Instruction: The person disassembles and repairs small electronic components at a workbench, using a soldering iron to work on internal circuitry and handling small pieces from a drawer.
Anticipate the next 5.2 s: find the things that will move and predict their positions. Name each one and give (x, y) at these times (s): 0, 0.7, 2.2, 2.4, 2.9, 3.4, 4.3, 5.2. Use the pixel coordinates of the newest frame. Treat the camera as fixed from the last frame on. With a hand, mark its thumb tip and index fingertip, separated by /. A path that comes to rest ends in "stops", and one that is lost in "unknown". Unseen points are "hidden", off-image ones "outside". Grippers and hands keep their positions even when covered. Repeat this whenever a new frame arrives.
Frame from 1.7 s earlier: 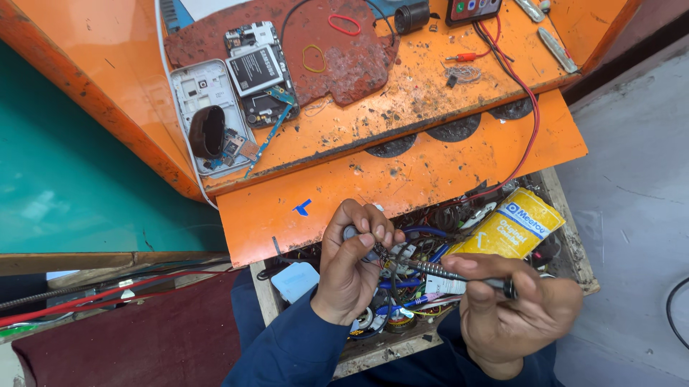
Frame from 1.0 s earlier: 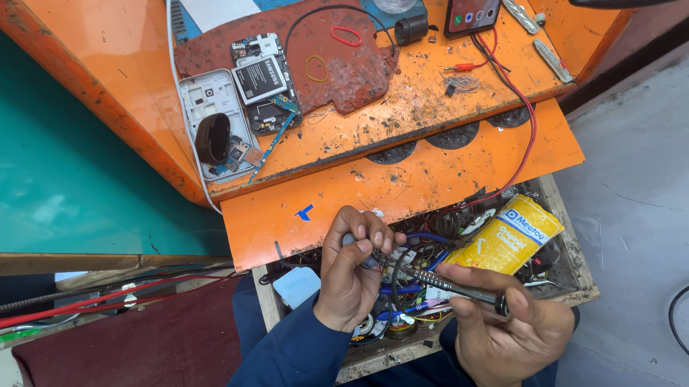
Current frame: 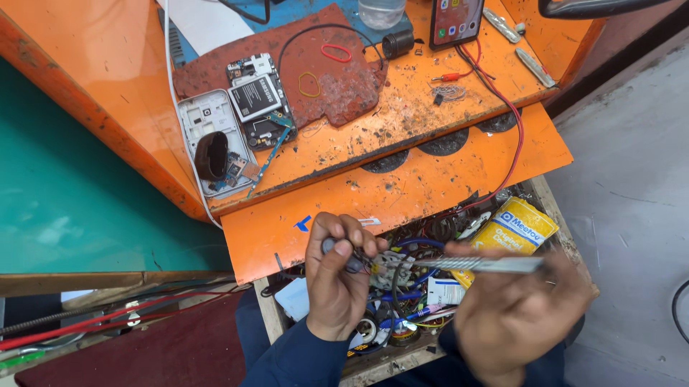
silver precision screwdriver: (474, 263) (379, 100) (445, 263) (452, 266) (476, 260) (513, 273) (498, 263) (472, 279)
black earbud charging case with exposed circuit board: (347, 256) (357, 237) (366, 256) (373, 259) (387, 264) (378, 261) (392, 267) (379, 260)
left hand: (348, 242)/(339, 237) (329, 244)/(353, 203) (385, 245)/(390, 237) (388, 251)/(396, 247) (406, 250)/(408, 252) (394, 248)/(396, 246) (422, 272)/(418, 265) (364, 242)/(385, 231)
right hand: (511, 265)/(557, 245) (371, 109)/(363, 79) (401, 241)/(424, 219) (409, 248)/(423, 224) (416, 254)/(427, 244) (571, 248)/(502, 257) (463, 263)/(473, 252) (432, 275)/(443, 271)

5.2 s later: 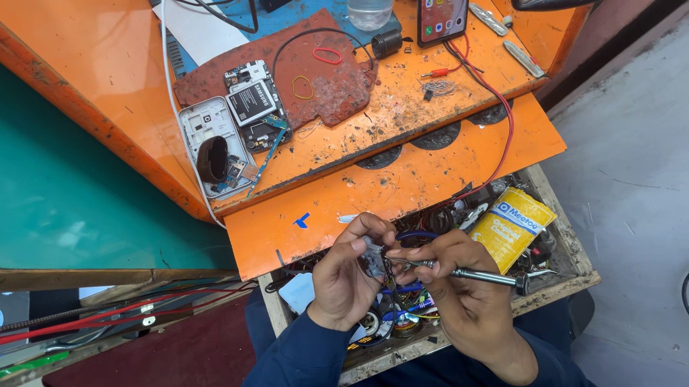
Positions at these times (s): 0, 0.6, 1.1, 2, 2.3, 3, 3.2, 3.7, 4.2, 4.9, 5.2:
silver precision screwdriver: (463, 273) (458, 268) (455, 270) (444, 251) (440, 241) (430, 246) (427, 242) (419, 245) (441, 241) (432, 295) (432, 295)
black earbud charging case with exposed circuit board: (374, 259) (373, 263) (375, 262) (377, 260) (376, 260) (368, 257) (367, 259) (367, 261) (367, 258) (399, 256) (387, 229)
left hand: (358, 242)/(378, 231) (371, 255)/(370, 246) (372, 254)/(372, 246) (369, 245)/(367, 240) (367, 245)/(365, 240) (359, 242)/(358, 239) (358, 243)/(357, 240) (358, 244)/(357, 241) (358, 244)/(361, 235) (400, 281)/(400, 271) (381, 244)/(373, 218)
right hand: (425, 272)/(434, 266) (422, 269)/(431, 264) (418, 268)/(429, 257) (455, 253)/(503, 240) (462, 250)/(498, 229) (438, 245)/(478, 232) (441, 247)/(475, 224) (430, 255)/(460, 237) (457, 241)/(492, 227) (420, 250)/(396, 221) (398, 249)/(396, 208)

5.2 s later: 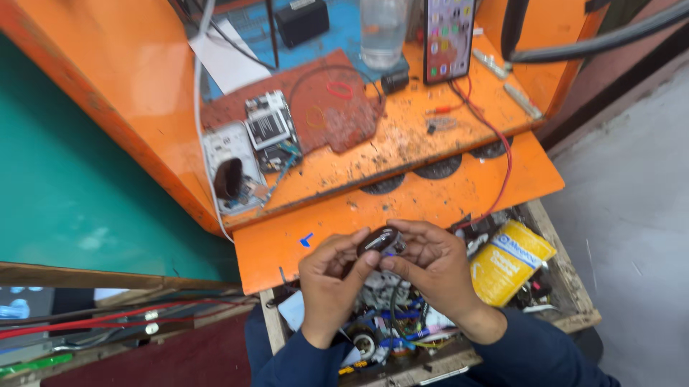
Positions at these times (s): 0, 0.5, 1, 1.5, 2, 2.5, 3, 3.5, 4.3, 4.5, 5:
black earbud charging case with exposed circuit board: (380, 243) (374, 242) (373, 239) (383, 239) (379, 244) (386, 252) (377, 257) (391, 254) (399, 268) (359, 239) (358, 229)
left hand: (373, 257)/(368, 232) (359, 243)/(360, 227) (354, 239)/(360, 226) (373, 251)/(372, 230) (362, 245)/(373, 227) (368, 255)/(388, 242) (361, 257)/(376, 239) (381, 271)/(373, 247) (380, 286)/(378, 259) (336, 251)/(338, 239) (324, 247)/(333, 236)
right hand: (390, 263)/(391, 224) (385, 266)/(384, 229) (385, 260)/(383, 224) (389, 257)/(392, 227) (407, 289)/(416, 254) (391, 278)/(406, 262) (393, 280)/(394, 268) (417, 271)/(414, 250) (447, 286)/(445, 260) (540, 283)/(549, 276) (552, 282)/(557, 273)

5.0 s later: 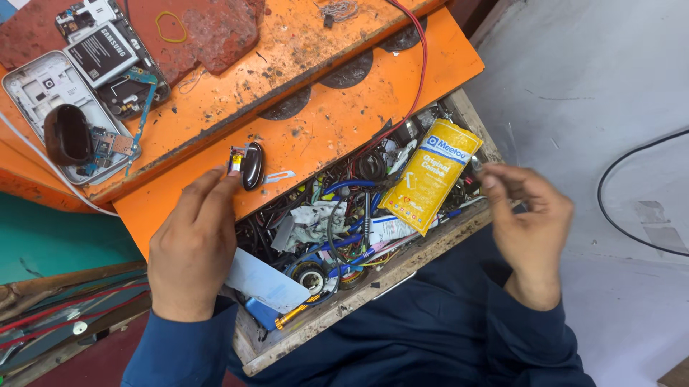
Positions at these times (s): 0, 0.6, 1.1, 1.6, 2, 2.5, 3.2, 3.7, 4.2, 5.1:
white tape roll: hidden hidden (428, 193) (315, 281) (318, 322) (310, 269) (320, 321) (350, 304) (345, 293) (411, 227)
left hand: (224, 197)/(230, 181) (255, 301)/(234, 297) (288, 316)/(243, 278) (294, 330)/(254, 284) outside/(242, 382) (277, 368)/(268, 374) (309, 379)/(264, 358) (319, 336)/(299, 337) (320, 315)/(315, 304) (256, 310)/(264, 304)
right hand: (487, 175)/(491, 164) (450, 180)/(461, 161) (449, 194)/(461, 178) (365, 290)/(355, 252) (334, 346)/(335, 314) (345, 258)/(328, 239) (350, 348)/(333, 314) (351, 319)/(346, 273) (345, 314)/(335, 265) (393, 226)/(399, 198)

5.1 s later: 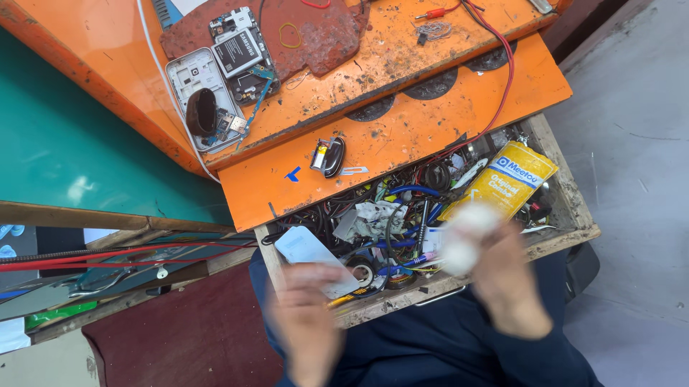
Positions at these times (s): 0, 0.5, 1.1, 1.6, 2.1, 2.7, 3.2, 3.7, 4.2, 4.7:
black earbud charging case with exposed circuit board: (328, 156) (328, 156) (328, 156) (328, 156) (316, 169) (354, 234) (361, 249) (368, 251) (375, 258) (377, 273)
white tape roll: (465, 239) (379, 248) stops
small piece of white tape: hidden (354, 262) (361, 262) (331, 241) (303, 221) (340, 253) (338, 264) (342, 263) (352, 263) (352, 274)
small piece of white tape: hidden hidden hidden (400, 182) (316, 117) (366, 180) (371, 209) (384, 210) (389, 219) (388, 234)
left hand: (314, 277)/(320, 276) (333, 268)/(348, 263) (363, 290)/(343, 261) (309, 276)/(309, 273) (302, 233)/(307, 219) (342, 261)/(341, 250) (343, 270)/(335, 260) (344, 271)/(341, 261) (354, 271)/(348, 263) (358, 287)/(350, 270)
right hand: (449, 233)/(458, 209) (368, 280)/(367, 240) (380, 275)/(384, 272) (404, 203)/(414, 177) (313, 203)/(314, 125) (363, 247)/(373, 178) (363, 262)/(378, 209) (370, 263)/(390, 210) (376, 274)/(397, 218) (382, 285)/(396, 228)

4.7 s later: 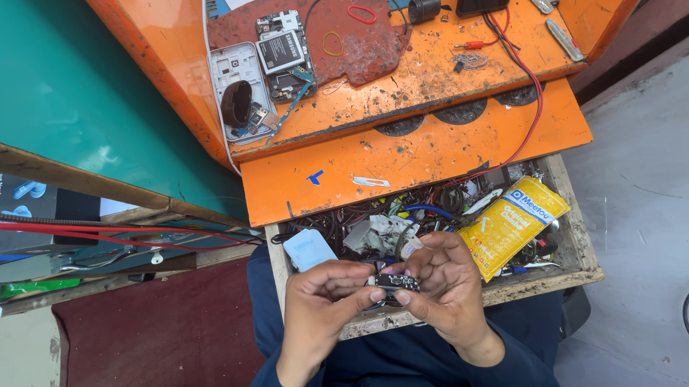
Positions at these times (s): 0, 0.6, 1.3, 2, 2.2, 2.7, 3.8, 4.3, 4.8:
black earbud charging case with exposed circuit board: (394, 284) (391, 294) (370, 267) (377, 274) (377, 275) (384, 302) (381, 296) (394, 316) (396, 274)
small piece of white tape: (412, 246) hidden hidden hidden hidden (400, 305) (401, 296) hidden hidden
left hand: (377, 295)/(369, 277) (379, 318)/(374, 303) (363, 278)/(362, 261) (383, 285)/(374, 269) (382, 286)/(369, 276) (387, 305)/(375, 289) (392, 299)/(382, 280) (400, 326)/(399, 302) (391, 281)/(390, 259)
right hand: (400, 297)/(422, 241) (401, 309)/(397, 242) (390, 283)/(394, 272) (395, 280)/(399, 269) (394, 282)/(399, 270) (410, 298)/(412, 287) (414, 293)/(406, 272) (421, 315)/(421, 294) (413, 283)/(409, 245)

